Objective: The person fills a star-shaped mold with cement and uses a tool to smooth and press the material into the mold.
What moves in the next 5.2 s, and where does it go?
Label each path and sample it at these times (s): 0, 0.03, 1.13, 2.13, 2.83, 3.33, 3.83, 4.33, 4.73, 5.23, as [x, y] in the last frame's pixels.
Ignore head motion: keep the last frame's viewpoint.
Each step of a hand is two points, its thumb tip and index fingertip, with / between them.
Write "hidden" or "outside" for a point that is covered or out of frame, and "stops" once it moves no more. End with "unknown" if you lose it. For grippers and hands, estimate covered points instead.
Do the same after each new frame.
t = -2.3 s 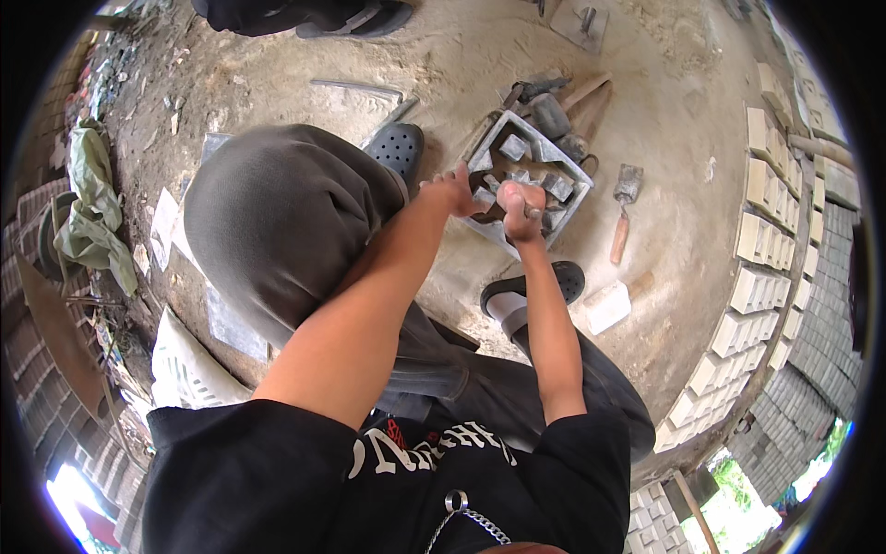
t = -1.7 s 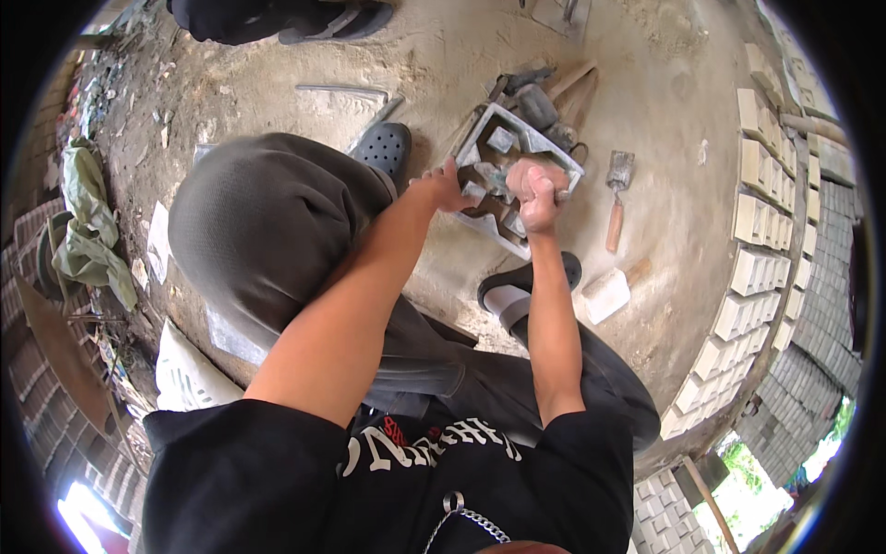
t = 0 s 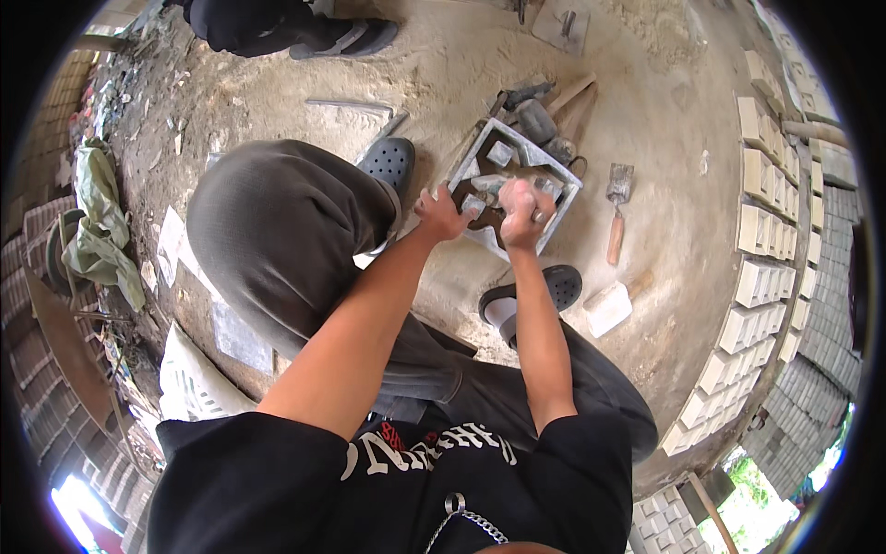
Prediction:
metal tamping rod with green band: [503, 193] [500, 198] [494, 186] [496, 191] [499, 185] [499, 179] [518, 174] [512, 181] [508, 166] [505, 162]
right hand: [519, 184]/[514, 206] [518, 187]/[513, 208] [516, 162]/[508, 185] [519, 172]/[508, 196] [516, 157]/[511, 181] [529, 143]/[526, 172] [529, 147]/[526, 169] [516, 153]/[511, 176] [507, 144]/[509, 164] [500, 142]/[497, 153]

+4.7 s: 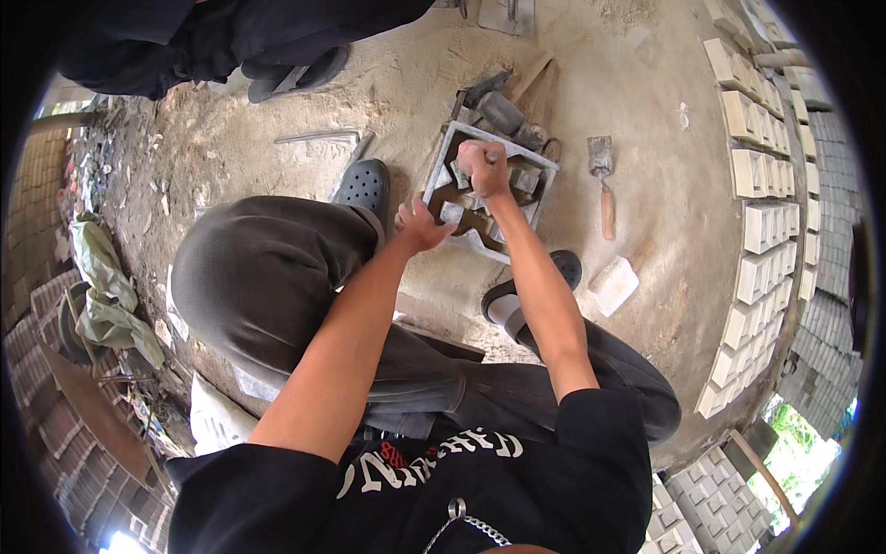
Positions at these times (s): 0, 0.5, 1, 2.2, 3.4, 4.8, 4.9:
metal tamping rod with green band: [473, 166] [468, 163] [467, 175] [464, 190] [480, 172] stops
right hand: [468, 144]/[474, 164] [458, 145]/[459, 156] [459, 157]/[467, 171] [453, 175]/[454, 183] [484, 153]/[487, 173] [477, 123]/[484, 152] [475, 132]/[479, 157]

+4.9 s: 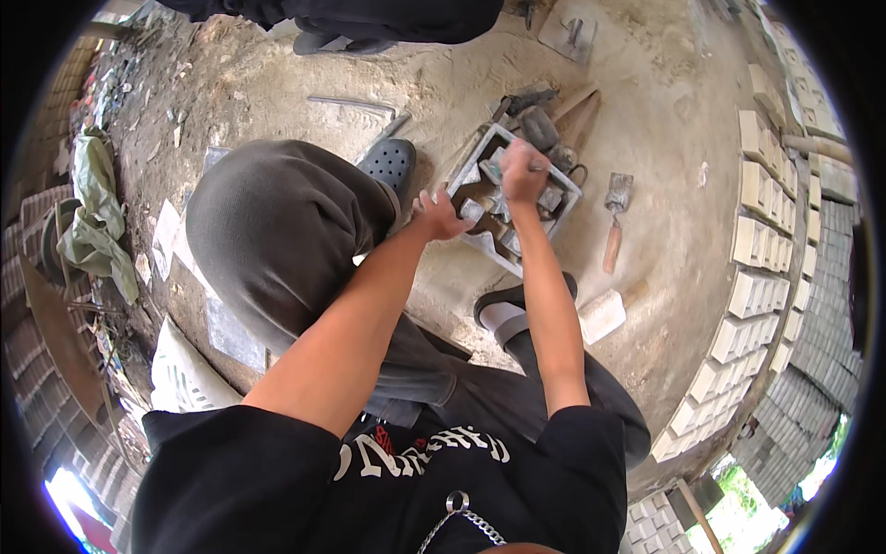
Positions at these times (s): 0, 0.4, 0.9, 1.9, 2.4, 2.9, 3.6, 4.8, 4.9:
metal tamping rod with green band: [508, 179] [499, 180] [510, 179] [503, 238] [501, 224] [504, 215] [506, 229] stops
left hand: [474, 226]/[437, 184] [475, 225]/[438, 185] [468, 226]/[434, 181] [460, 210]/[456, 186] [461, 211]/[451, 184] [468, 213]/[456, 182] [467, 212]/[459, 180] [466, 211]/[454, 168] [464, 215]/[454, 173]
right hand: [518, 140]/[515, 165] [516, 148]/[508, 167] [531, 137]/[518, 160] [513, 210]/[500, 235] [519, 208]/[502, 229] [525, 196]/[510, 218] [540, 214]/[528, 236] [538, 219]/[525, 238] [527, 217]/[516, 238]

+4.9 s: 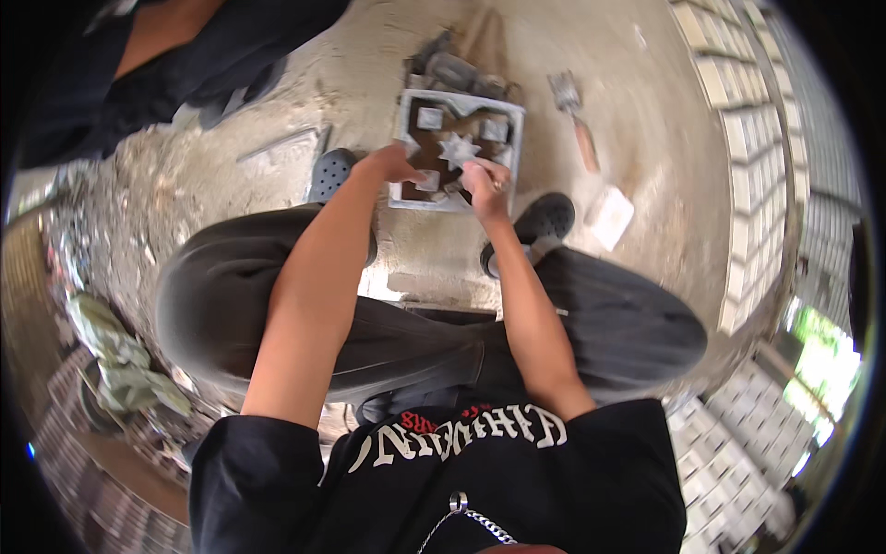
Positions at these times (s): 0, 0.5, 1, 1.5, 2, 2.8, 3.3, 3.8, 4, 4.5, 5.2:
metal tamping rod with green band: [467, 184] [470, 181] [463, 180] [442, 175] [463, 181] [427, 204] [421, 202] [427, 202] [431, 192] [431, 181] [428, 173]
left hand: [425, 187]/[398, 153] [417, 180]/[383, 160] [415, 179]/[387, 165] [415, 182]/[393, 165] [423, 170]/[391, 170] [406, 158]/[404, 145] [406, 153]/[397, 143] stops
right hand: [476, 159]/[477, 184] [482, 155]/[474, 173] [476, 153]/[477, 178] [434, 158]/[444, 175] [487, 141]/[489, 175] [446, 189]/[448, 214] [431, 201]/[440, 214] [429, 198]/[441, 213] [433, 182]/[438, 200] [462, 151]/[455, 181] [431, 150]/[432, 176]

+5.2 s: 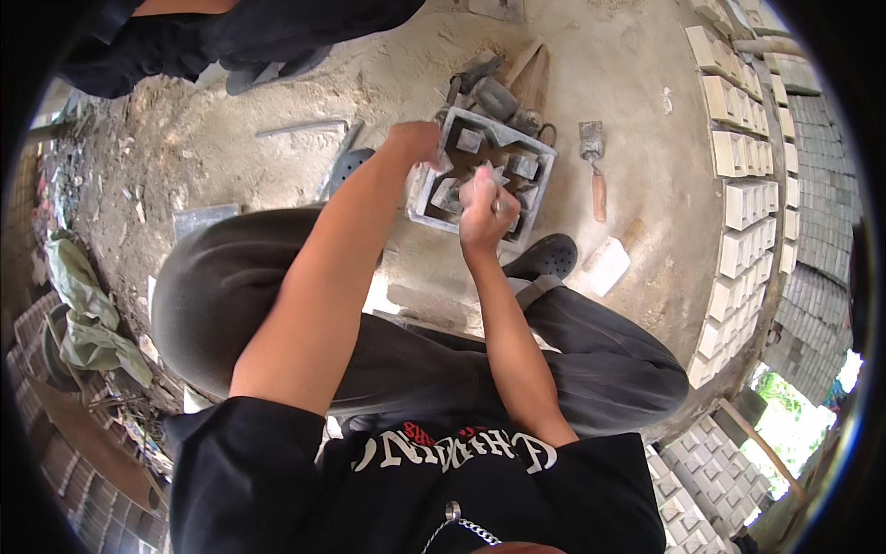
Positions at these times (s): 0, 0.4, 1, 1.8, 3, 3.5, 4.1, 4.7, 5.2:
metal tamping rod with green band: [464, 195] [458, 179] [468, 179] [495, 198] [505, 216] [512, 211] [492, 213] [489, 212] [513, 213]
left hand: [435, 170]/[422, 157] [435, 160]/[430, 164] [432, 151]/[432, 158] [439, 196]/[418, 170] [443, 198]/[424, 173] [445, 199]/[433, 175] [447, 200]/[434, 174] [441, 202]/[426, 172] [431, 197]/[421, 171]
right hand: [472, 174]/[465, 199] [489, 151]/[470, 179] [498, 167]/[483, 192] [511, 182]/[497, 206] [532, 191]/[515, 220] [556, 187]/[540, 216] [525, 201]/[516, 223] [490, 190]/[487, 211] [542, 193]/[524, 215]

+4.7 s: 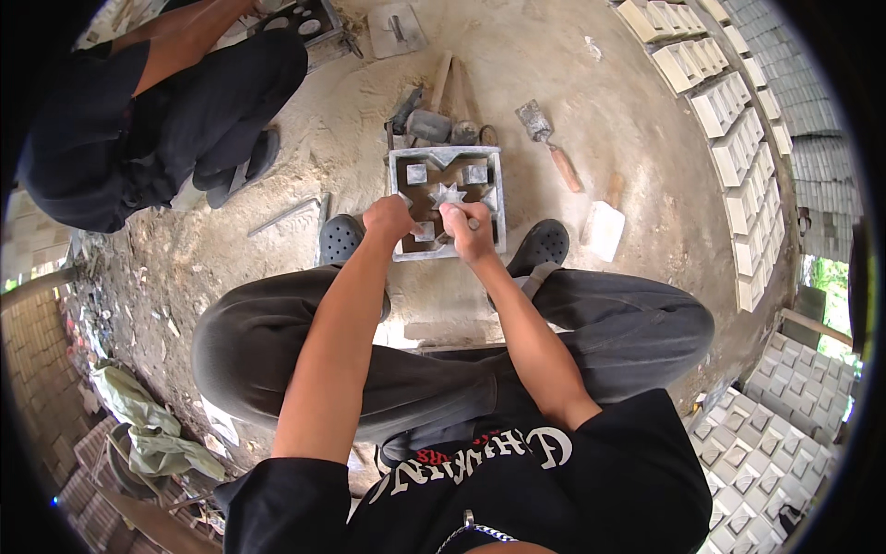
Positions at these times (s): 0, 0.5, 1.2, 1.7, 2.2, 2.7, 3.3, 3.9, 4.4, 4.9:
metal tamping rod with green band: [451, 229] [470, 220] [459, 220] [447, 234] [440, 237] [434, 247] [416, 242] [532, 197] [500, 169] [493, 191]
left hand: [419, 235]/[398, 214] [409, 234]/[394, 215] [418, 231]/[398, 216] [419, 233]/[401, 215] [418, 232]/[403, 211] [417, 230]/[405, 206] [411, 231]/[393, 207] [443, 239]/[420, 178] [439, 260]/[437, 194] unknown
right hand: [443, 209]/[451, 228] [487, 192]/[482, 218] [470, 195]/[471, 222] [441, 213]/[454, 233] [443, 214]/[454, 236] [434, 233]/[438, 253] [407, 241]/[420, 255] [580, 171]/[568, 204] [514, 153]/[515, 179] [496, 168]/[495, 187]

